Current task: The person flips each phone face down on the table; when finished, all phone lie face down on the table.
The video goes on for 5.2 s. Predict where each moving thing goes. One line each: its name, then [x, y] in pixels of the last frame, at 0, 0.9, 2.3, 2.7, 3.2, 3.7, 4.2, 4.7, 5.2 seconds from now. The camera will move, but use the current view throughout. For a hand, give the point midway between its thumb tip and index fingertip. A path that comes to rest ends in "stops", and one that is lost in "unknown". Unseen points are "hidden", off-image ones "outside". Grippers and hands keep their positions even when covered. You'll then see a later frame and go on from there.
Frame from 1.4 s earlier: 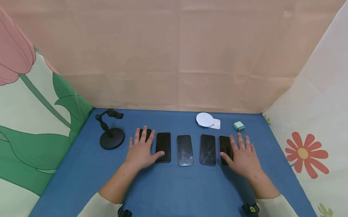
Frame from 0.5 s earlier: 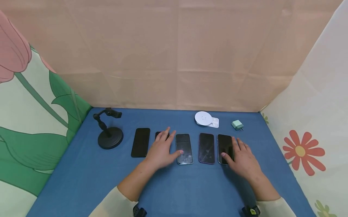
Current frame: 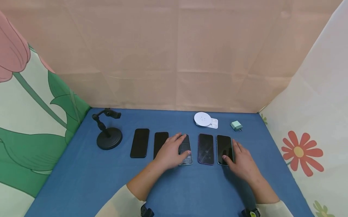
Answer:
left hand: [186, 143] [205, 145] [217, 148] [216, 148] [213, 147] [211, 146] [208, 143] [211, 143] [214, 144]

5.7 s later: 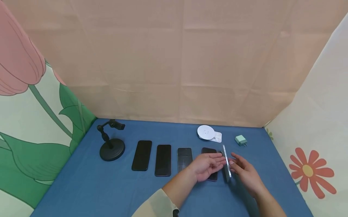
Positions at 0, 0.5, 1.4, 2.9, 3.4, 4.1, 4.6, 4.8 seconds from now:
left hand: [219, 159] [223, 160] [220, 165] [219, 166] [219, 165] [217, 164] [211, 160] [208, 159]
right hand: [228, 157] [231, 156] [235, 158] [237, 163] [236, 163] [234, 163] [226, 161] [223, 161]

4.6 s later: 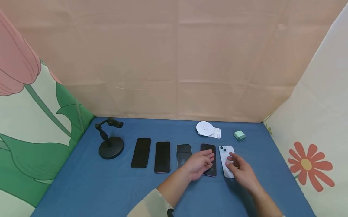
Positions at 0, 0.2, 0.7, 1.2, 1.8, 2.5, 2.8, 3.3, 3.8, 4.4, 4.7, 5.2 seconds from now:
pink phone: [209, 160] [209, 160] [209, 160] [208, 160] [208, 160] [208, 159] [206, 158] [204, 157] [202, 156] [201, 155] [202, 155] [204, 155]
left hand: [210, 157] [207, 155] [200, 153] [198, 153] [198, 154] [195, 153] [194, 151] [191, 149] [191, 147] [193, 146] [194, 146] [196, 147]
right hand: [225, 157] [222, 157] [216, 156] [213, 157] [213, 156] [213, 156] [211, 155] [208, 154] [204, 153] [202, 153] [203, 151] [206, 149]

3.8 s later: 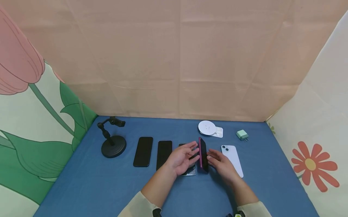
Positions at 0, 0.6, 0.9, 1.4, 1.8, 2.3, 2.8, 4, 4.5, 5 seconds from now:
pink phone: [203, 155] [203, 154] [203, 154] [206, 154] [207, 155] [209, 155] [211, 156] [206, 158] stops
right hand: [206, 153] [204, 152] [205, 151] [208, 149] [211, 149] [214, 150] [216, 151] [212, 154] stops

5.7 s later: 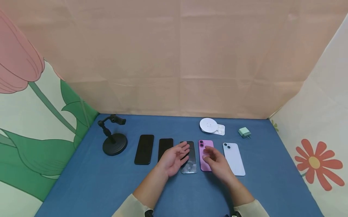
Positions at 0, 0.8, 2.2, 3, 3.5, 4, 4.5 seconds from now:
mint green phone: [188, 157] [188, 157] [185, 154] [180, 152] [180, 152] [182, 153] [184, 153]
left hand: [183, 146] [174, 147] [169, 143] [166, 140] [168, 140] [171, 141] [171, 144]
right hand: [201, 151] [193, 152] [188, 152] [180, 152] [179, 151] [182, 149] [186, 149]

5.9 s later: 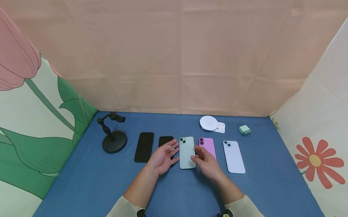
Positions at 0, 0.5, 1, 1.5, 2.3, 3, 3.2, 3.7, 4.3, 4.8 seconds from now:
phone with black screen and reddish edge: [165, 151] [165, 151] [165, 151] [165, 151] [165, 151] [165, 151] [165, 151] [165, 151] [162, 149] [158, 148]
left hand: [172, 144] [171, 143] [171, 144] [169, 145] [156, 147] [155, 149] [154, 149] [151, 146] [146, 144] [143, 142]
right hand: [190, 151] [189, 153] [188, 154] [188, 155] [180, 154] [169, 155] [168, 155] [168, 155] [164, 154] [160, 153]

